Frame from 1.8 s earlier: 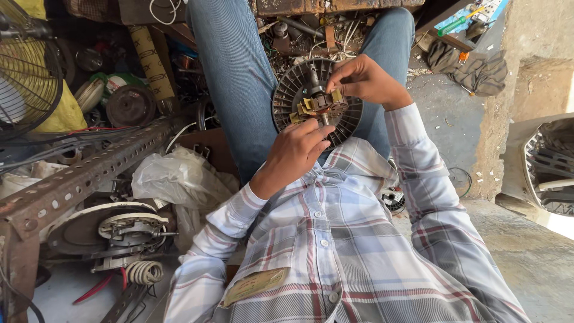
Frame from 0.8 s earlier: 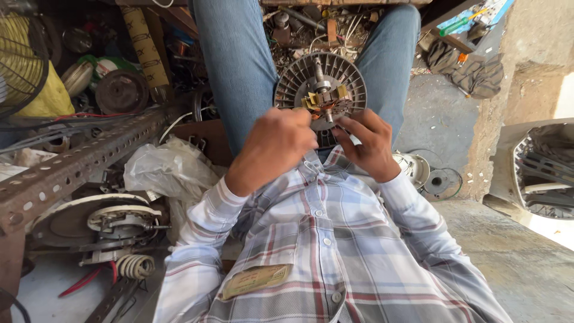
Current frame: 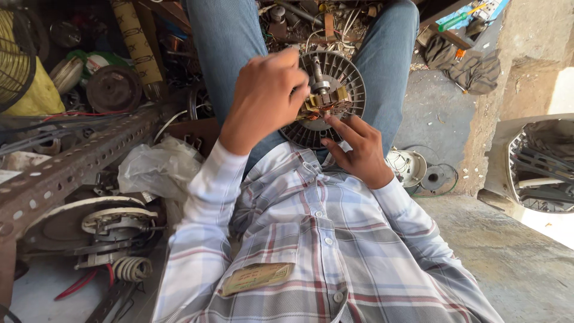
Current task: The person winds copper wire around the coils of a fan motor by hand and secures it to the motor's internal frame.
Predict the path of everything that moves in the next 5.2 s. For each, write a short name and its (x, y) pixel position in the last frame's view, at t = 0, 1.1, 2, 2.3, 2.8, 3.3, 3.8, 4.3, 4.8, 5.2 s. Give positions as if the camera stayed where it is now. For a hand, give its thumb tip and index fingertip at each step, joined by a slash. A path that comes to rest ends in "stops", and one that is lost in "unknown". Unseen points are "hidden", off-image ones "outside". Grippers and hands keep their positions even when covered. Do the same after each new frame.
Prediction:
fan motor stator with shaft and copper coils: (325, 100) (322, 90) (322, 83) (324, 90) (326, 97) (327, 95) (358, 169) (367, 197) (375, 196) (382, 241)
left hand: (310, 88)/(297, 89) (301, 60)/(299, 46) (320, 99)/(315, 92) (320, 100)/(316, 94) (322, 103)/(318, 95) (320, 112)/(303, 80) (326, 148)/(325, 110) (329, 195)/(320, 141) (340, 220)/(313, 171) (337, 219)/(318, 221)
right hand: (323, 140)/(327, 115) (332, 97)/(340, 82) (329, 92)/(335, 79) (330, 94)/(337, 85) (331, 97)/(337, 98) (346, 100)/(359, 68) (419, 169)/(425, 97) (425, 187)/(418, 118) (415, 196)/(480, 145) (411, 244)/(507, 267)

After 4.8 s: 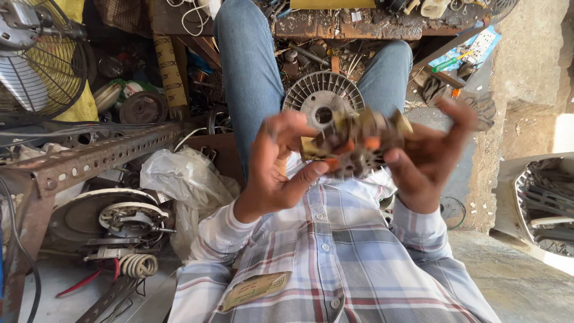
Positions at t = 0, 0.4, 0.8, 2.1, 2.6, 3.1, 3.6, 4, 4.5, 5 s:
fan motor stator with shaft and copper coils: (355, 144) (359, 174) (353, 162) (326, 96) (321, 88) (322, 89) (321, 85) (319, 92) stops
thin copper wire strand: hidden hidden hidden (314, 50) (320, 43) (331, 37) (327, 75) (327, 77) (344, 65) (303, 73)
left hand: (325, 164)/(302, 117) (324, 168)/(303, 154) (319, 155)/(297, 147) (313, 50)/(300, 50) (317, 36)/(306, 39) (320, 30)/(309, 33) (342, 93)/(337, 95) (338, 118)/(347, 103) (314, 163)/(332, 153) (299, 68)/(291, 72)
right hand: (392, 151)/(443, 103) (385, 181)/(455, 171) (378, 171)/(428, 149) (345, 101)/(356, 70) (327, 98)/(334, 57) (340, 69)/(332, 63) (326, 71)/(325, 70) (326, 70)/(325, 68) (344, 77)/(342, 74) (320, 123)/(320, 98)

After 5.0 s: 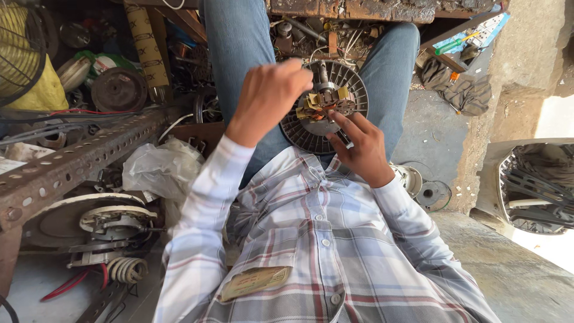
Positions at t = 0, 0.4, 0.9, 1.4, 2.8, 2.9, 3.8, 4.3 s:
fan motor stator with shaft and copper coils: (326, 102) (328, 100) (328, 100) (336, 104) (341, 98) (341, 98) (329, 102) hidden
thin copper wire strand: (313, 86) (332, 57) (336, 100) (324, 99) (345, 71) (340, 85) (327, 78) (342, 76)
left hand: (309, 81)/(300, 85) (331, 46)/(325, 45) (330, 144)/(335, 138) (327, 93)/(315, 91) (346, 79)/(334, 85) (348, 109)/(340, 108) (329, 69)/(319, 71) (341, 93)/(336, 100)
right hand: (328, 136)/(330, 111) (342, 65)/(346, 69) (349, 87)/(342, 82) (336, 140)/(337, 114) (339, 82)/(337, 80) (342, 88)/(339, 85) (336, 132)/(338, 115) (335, 86)/(331, 82)

